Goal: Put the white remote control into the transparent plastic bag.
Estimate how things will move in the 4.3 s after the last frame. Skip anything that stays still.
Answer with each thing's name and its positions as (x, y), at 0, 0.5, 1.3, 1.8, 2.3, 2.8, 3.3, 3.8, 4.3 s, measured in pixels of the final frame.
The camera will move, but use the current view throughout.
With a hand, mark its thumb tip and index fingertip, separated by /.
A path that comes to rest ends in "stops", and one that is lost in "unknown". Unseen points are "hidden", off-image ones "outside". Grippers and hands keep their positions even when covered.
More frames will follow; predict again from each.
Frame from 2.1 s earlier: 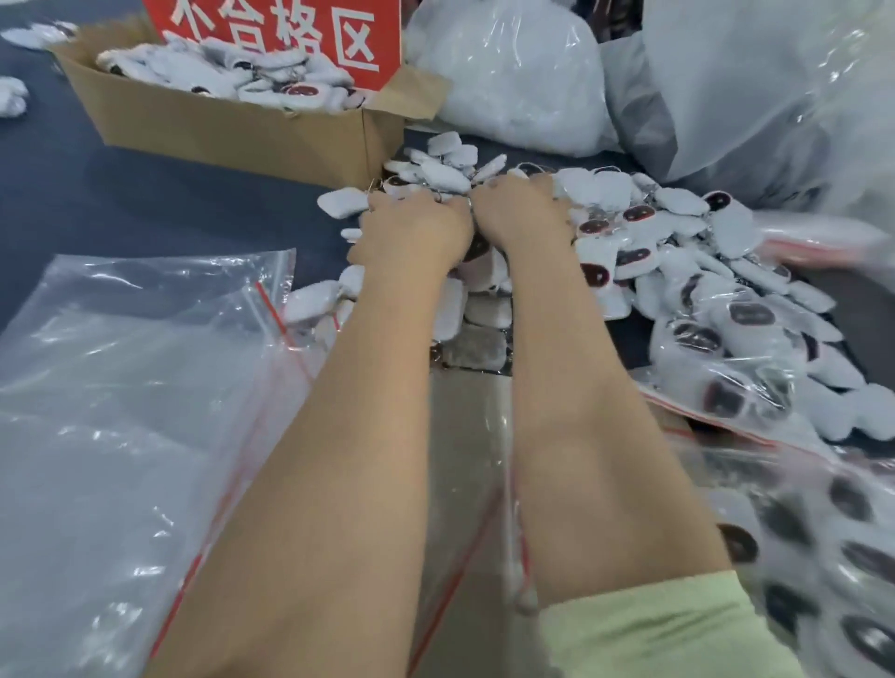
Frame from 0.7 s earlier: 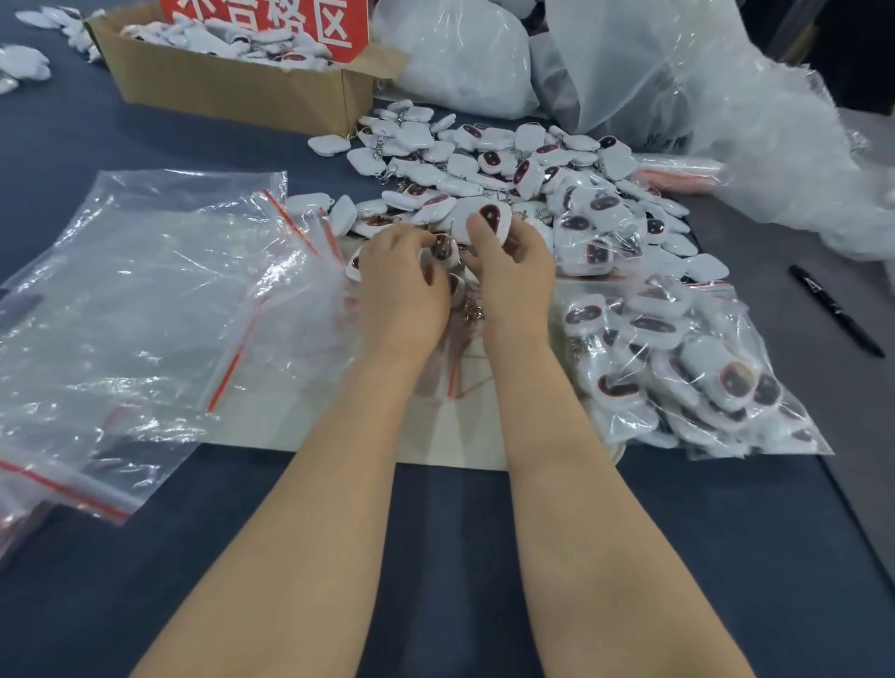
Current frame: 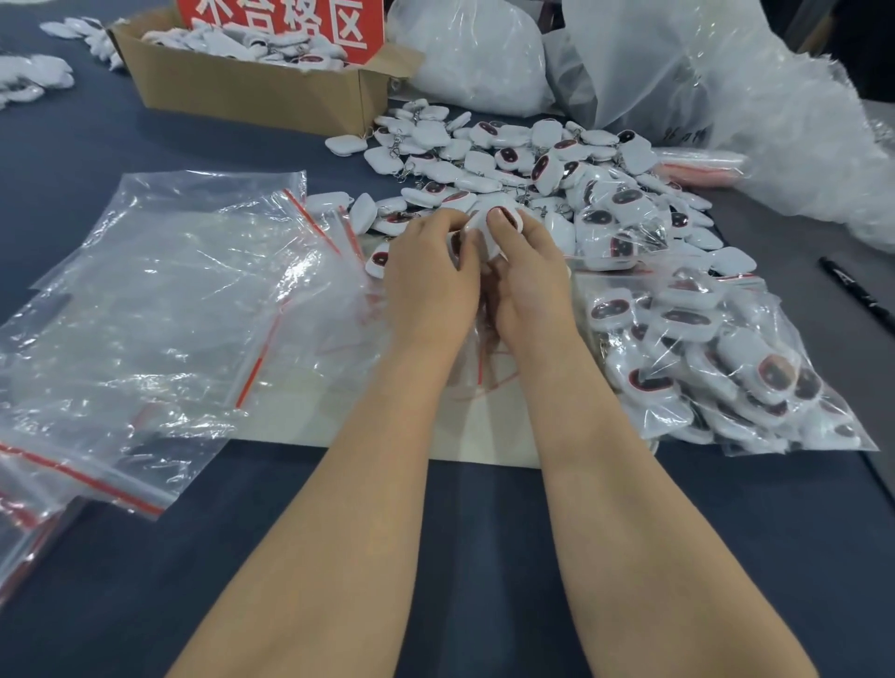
white remote control with dark red-rimmed button panel: (496, 224) (491, 220) (483, 220) (483, 222) (491, 222) (454, 255) (499, 244) (526, 228) (497, 235)
transparent plastic bag with red zip strip: (340, 315) (340, 315) (340, 315) (340, 315) (340, 315) (340, 315) (335, 300) (327, 297) (335, 314)
left hand: (470, 222)/(466, 216) (470, 222)/(465, 235) (459, 225)/(455, 248) (458, 228)/(455, 242) (463, 220)/(463, 226) (345, 187)/(420, 188) (494, 315)/(456, 296) (438, 281)/(431, 260) (466, 316)/(456, 267)
right hand: (483, 221)/(487, 221) (470, 221)/(470, 220) (464, 221)/(467, 230) (468, 223)/(469, 230) (488, 221)/(478, 226) (448, 229)/(443, 256) (502, 220)/(485, 229) (520, 218)/(508, 221) (484, 221)/(486, 231)

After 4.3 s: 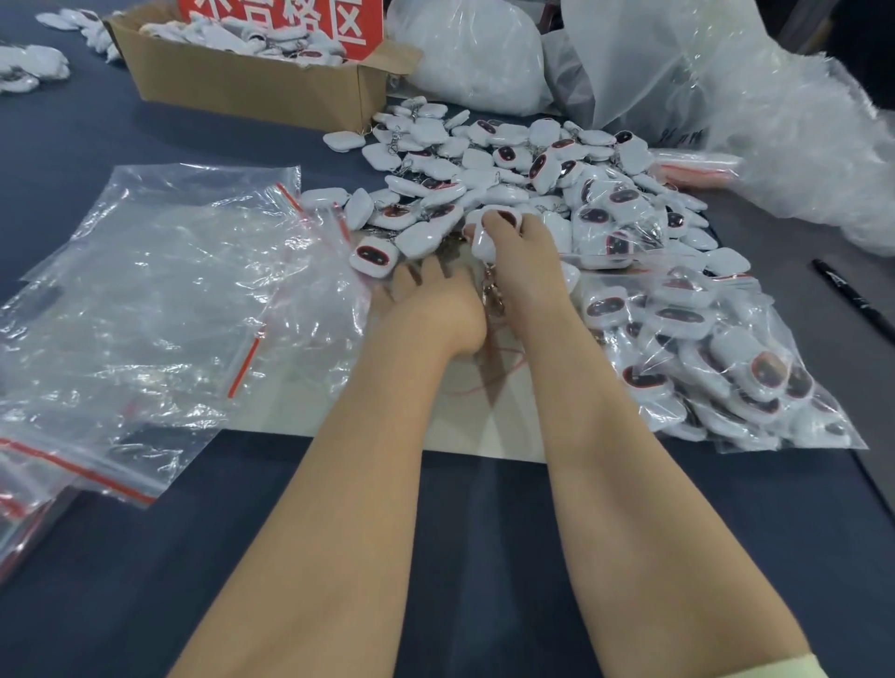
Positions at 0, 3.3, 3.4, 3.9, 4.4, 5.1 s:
white remote control with dark red-rimmed button panel: hidden (437, 200) (475, 185) (507, 208) (513, 220) (495, 224)
left hand: (462, 312)/(453, 264) (470, 277)/(456, 253) (487, 277)/(465, 264) (488, 275)/(463, 262) (485, 273)/(457, 254) (480, 273)/(451, 257)
right hand: (481, 218)/(483, 228) (441, 187)/(446, 196) (490, 164)/(482, 193) (497, 202)/(502, 217) (502, 215)/(505, 212) (482, 211)/(477, 219)

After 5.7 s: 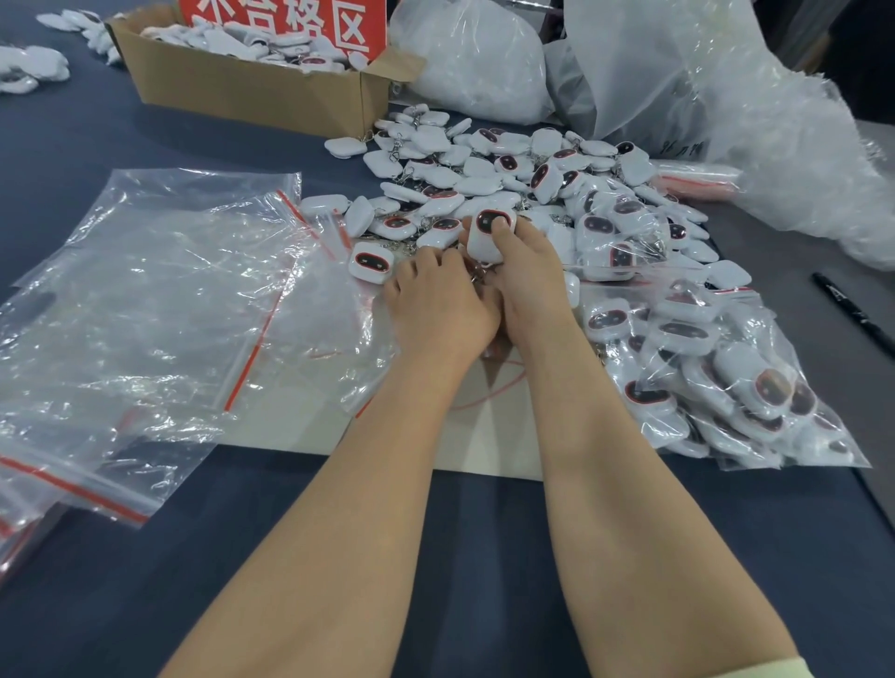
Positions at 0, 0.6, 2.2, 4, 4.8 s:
white remote control with dark red-rimmed button panel: (488, 235) (484, 229) hidden (316, 331) (316, 331)
left hand: (480, 278)/(454, 265) (479, 280)/(453, 266) (458, 225)/(468, 206) (429, 200)/(439, 162) (472, 292)/(457, 267)
right hand: (491, 228)/(473, 226) (474, 252)/(474, 224) (478, 269)/(473, 283) (437, 251)/(429, 255) (499, 197)/(499, 181)

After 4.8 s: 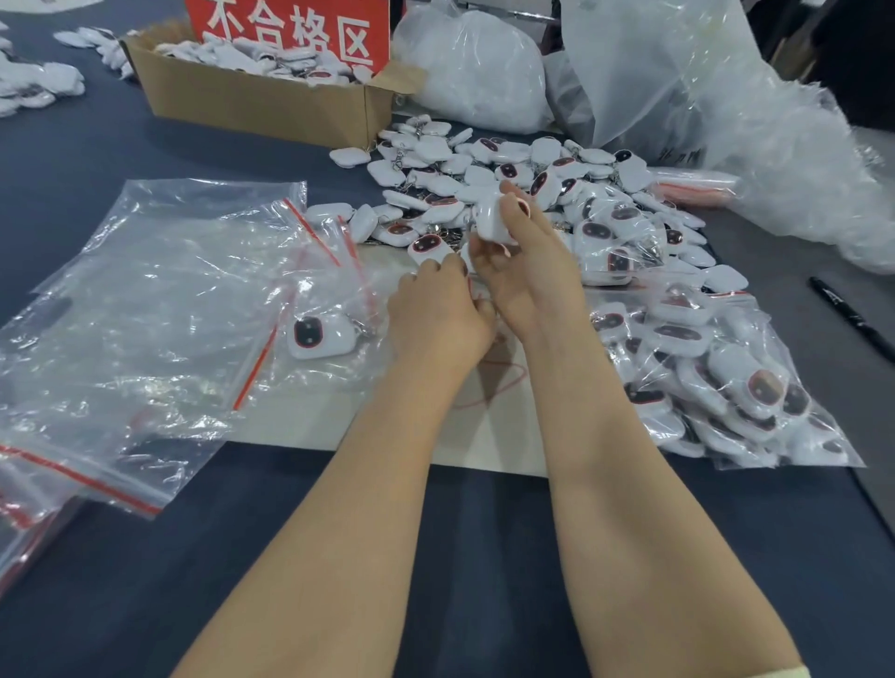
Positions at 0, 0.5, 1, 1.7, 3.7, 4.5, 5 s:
white remote control with dark red-rimmed button panel: (501, 218) (503, 229) (494, 236) (486, 239) (365, 145) (377, 177) hidden
left hand: (472, 296)/(458, 273) (476, 295)/(454, 269) (477, 293)/(457, 273) (473, 293)/(455, 277) (440, 283)/(433, 269) (444, 268)/(439, 268) unknown
right hand: (498, 204)/(498, 189) (486, 215)/(490, 227) (472, 224)/(480, 223) (484, 223)/(467, 226) (393, 181)/(391, 161) (441, 198)/(422, 188) unknown

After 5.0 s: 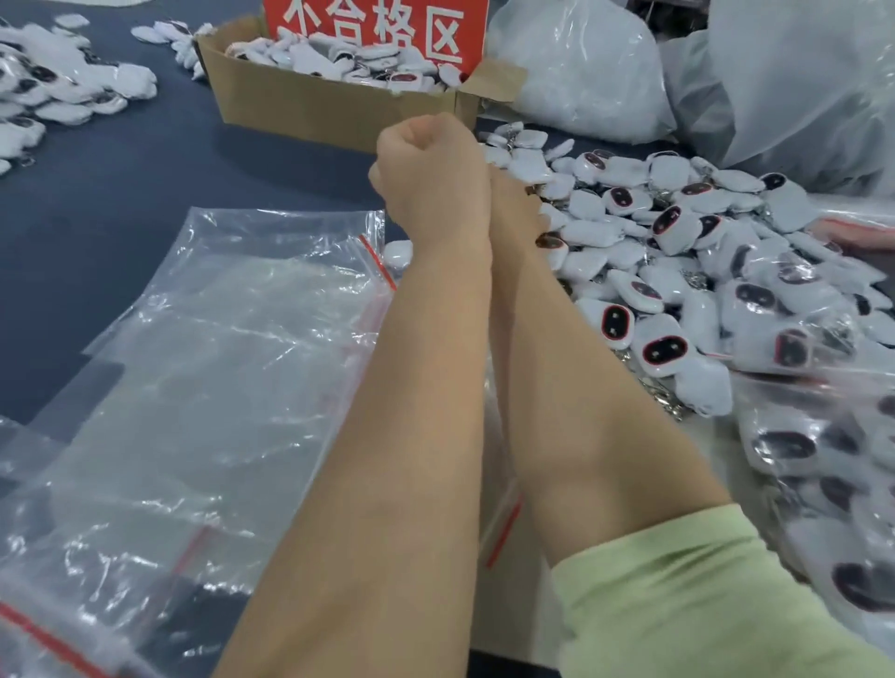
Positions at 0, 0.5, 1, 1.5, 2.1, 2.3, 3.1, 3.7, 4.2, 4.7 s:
white remote control with dark red-rimmed button panel: hidden hidden hidden (636, 390) (731, 357) (738, 402) (690, 410) (668, 365) (677, 387) (679, 414)

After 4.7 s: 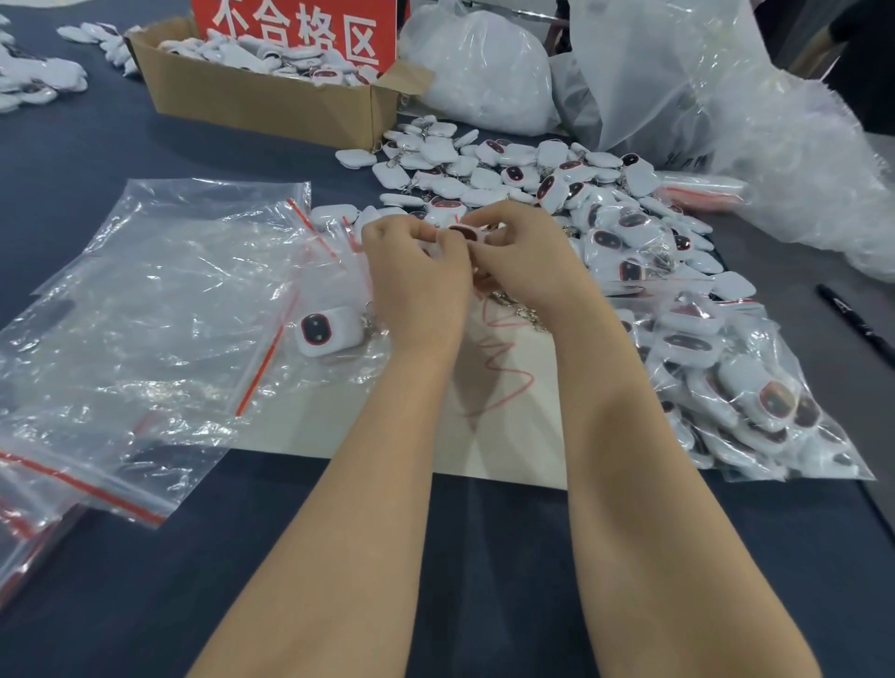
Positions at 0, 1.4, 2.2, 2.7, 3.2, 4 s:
white remote control with dark red-rimmed button panel: (464, 235) (391, 315) stops
white remote control with dark red-rimmed button panel: hidden (520, 251) (503, 223) (506, 236) (531, 231) (513, 233)
white remote control with dark red-rimmed button panel: (429, 251) (429, 251) (419, 255) (392, 247) (405, 262) (405, 262)
left hand: (439, 230)/(436, 233) (471, 280)/(456, 273) (469, 293)/(451, 276) (470, 299)/(441, 272) (495, 285)/(484, 246) (501, 291)/(495, 272)
right hand: (463, 243)/(463, 228) (543, 240)/(536, 238) (492, 239)/(497, 213) (490, 234)/(494, 234) (519, 226)/(515, 231) (498, 222)/(498, 221)

